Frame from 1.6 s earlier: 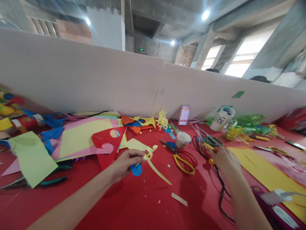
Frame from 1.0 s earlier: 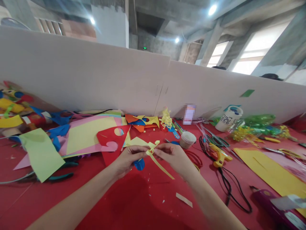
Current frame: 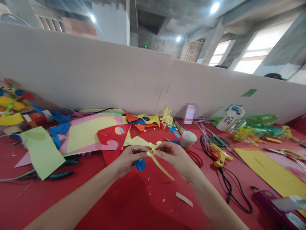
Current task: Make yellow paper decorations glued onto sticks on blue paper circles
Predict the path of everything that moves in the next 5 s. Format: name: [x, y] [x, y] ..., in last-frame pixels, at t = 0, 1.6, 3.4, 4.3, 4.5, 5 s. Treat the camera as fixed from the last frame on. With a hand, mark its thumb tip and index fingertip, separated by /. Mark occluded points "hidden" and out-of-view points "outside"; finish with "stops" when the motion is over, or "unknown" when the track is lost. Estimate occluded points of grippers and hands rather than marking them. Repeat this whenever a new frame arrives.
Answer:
yellow paper decoration on a stick with blue circle base: [148, 155] [146, 149] [139, 142] stops
yellow hot glue gun: [220, 155] [220, 155] hidden [157, 144] stops
left hand: [150, 155]/[151, 152] [147, 148]/[146, 148] [139, 140]/[139, 141] [137, 137]/[137, 138] stops

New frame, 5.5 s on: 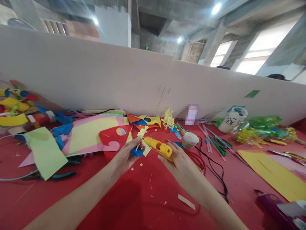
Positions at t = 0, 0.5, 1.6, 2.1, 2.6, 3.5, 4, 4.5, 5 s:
yellow paper decoration on a stick with blue circle base: [140, 141] [139, 142] [142, 142] [145, 144] [152, 159] [154, 157] [151, 151] stops
yellow hot glue gun: [160, 147] [171, 141] hidden [223, 157] stops
left hand: [140, 139]/[141, 139] [140, 139]/[140, 140] [142, 143]/[140, 141] [146, 146]/[144, 146] [154, 160]/[153, 158] [154, 160]/[154, 153] [152, 155]/[150, 147] [151, 155]/[150, 150] [151, 154]/[151, 152]
right hand: [161, 155]/[159, 151] [170, 151]/[168, 148] unknown

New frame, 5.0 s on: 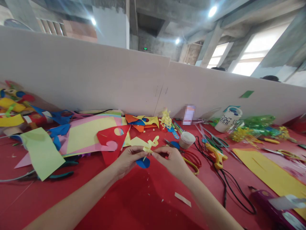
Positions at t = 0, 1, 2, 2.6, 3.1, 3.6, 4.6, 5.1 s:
yellow paper decoration on a stick with blue circle base: [147, 151] [144, 145] [141, 140] [143, 142] [144, 142] [144, 142] [141, 141] [143, 142]
yellow hot glue gun: [218, 155] [222, 151] [167, 144] [164, 148] [164, 148] hidden [225, 128] [223, 141]
left hand: [148, 154]/[148, 151] [144, 148]/[140, 146] [140, 144]/[139, 142] [143, 145]/[143, 143] [143, 145]/[143, 145] [143, 146]/[143, 145] [140, 144]/[138, 140] [142, 145]/[140, 142]
right hand: [153, 154]/[150, 157] [220, 151]/[227, 156] [164, 157]/[166, 154] [162, 159]/[163, 157] [163, 159]/[162, 153] unknown

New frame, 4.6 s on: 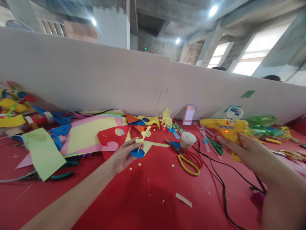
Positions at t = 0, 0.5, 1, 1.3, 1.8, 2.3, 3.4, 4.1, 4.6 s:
yellow paper decoration on a stick with blue circle base: [142, 141] [144, 143] [152, 152] [149, 153] [148, 153] [149, 153] [149, 151] [150, 151] [147, 146]
yellow hot glue gun: [227, 128] [224, 142] [221, 159] stops
left hand: [141, 144]/[139, 141] [143, 145]/[141, 142] [153, 157]/[149, 149] [152, 157]/[148, 150] [150, 157]/[148, 155] [148, 157]/[148, 153] [150, 155]/[150, 153] [151, 156]/[150, 153] [146, 150]/[145, 148]

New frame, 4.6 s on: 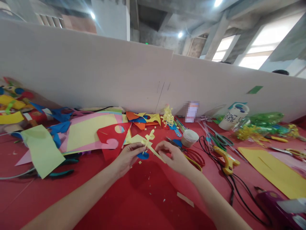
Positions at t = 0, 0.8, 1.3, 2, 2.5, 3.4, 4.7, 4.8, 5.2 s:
yellow paper decoration on a stick with blue circle base: [147, 144] [147, 145] [148, 153] [147, 147] [146, 145] [149, 154] [154, 154] [153, 153] [151, 150]
left hand: [146, 148]/[145, 146] [147, 149]/[145, 146] [150, 156]/[150, 154] [147, 151]/[146, 149] [145, 148]/[144, 146] [146, 158]/[148, 152] [153, 160]/[152, 155] [152, 159]/[151, 153] [150, 155]/[149, 149]
right hand: [160, 152]/[156, 152] [156, 156]/[147, 154] [150, 163]/[148, 165] [152, 161]/[142, 160] [155, 162]/[145, 158] [149, 167]/[149, 168] [161, 150]/[158, 155] [159, 153]/[157, 156] [153, 154]/[153, 156]

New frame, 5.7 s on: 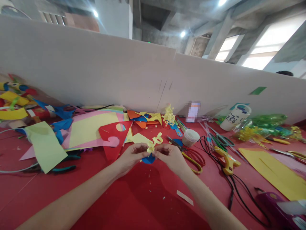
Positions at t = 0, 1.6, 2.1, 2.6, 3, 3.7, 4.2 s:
yellow paper decoration on a stick with blue circle base: [152, 148] [144, 136] [143, 134] [142, 132] [140, 130] [142, 132] [143, 132]
yellow hot glue gun: [228, 160] [226, 160] [211, 155] [191, 148] [167, 140] [163, 142] [163, 142]
left hand: [151, 153]/[150, 148] [144, 143]/[142, 140] [143, 141]/[141, 138] [142, 139]/[140, 138] [139, 137]/[138, 136] [141, 139]/[140, 137] [142, 139]/[141, 137]
right hand: [153, 153]/[152, 153] [208, 137]/[215, 138] unknown

